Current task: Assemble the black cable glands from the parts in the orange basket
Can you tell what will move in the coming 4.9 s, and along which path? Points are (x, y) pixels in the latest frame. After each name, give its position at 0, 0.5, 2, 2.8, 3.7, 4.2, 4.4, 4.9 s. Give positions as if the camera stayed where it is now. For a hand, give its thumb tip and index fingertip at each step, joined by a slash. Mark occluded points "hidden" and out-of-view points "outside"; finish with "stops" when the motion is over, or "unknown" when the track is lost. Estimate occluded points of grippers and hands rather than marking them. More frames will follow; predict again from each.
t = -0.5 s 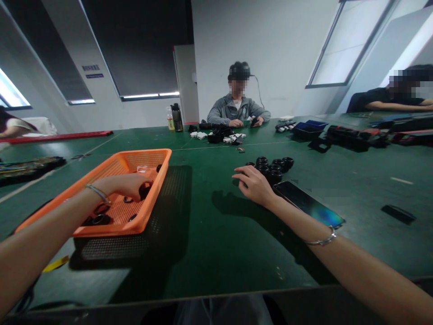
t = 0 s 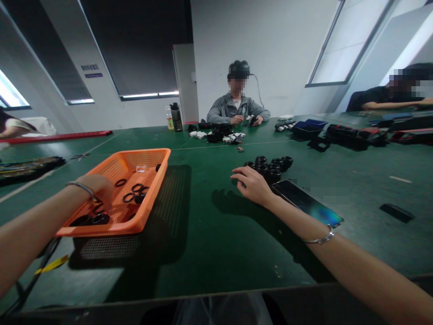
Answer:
left hand: (112, 210)/(110, 199) (107, 208)/(112, 210) unknown
right hand: (239, 181)/(229, 180) (238, 181)/(230, 181) (235, 183)/(228, 184) (221, 196)/(222, 186) (220, 199)/(213, 186) (219, 202)/(216, 189) (218, 201)/(216, 191) (219, 198)/(218, 191)

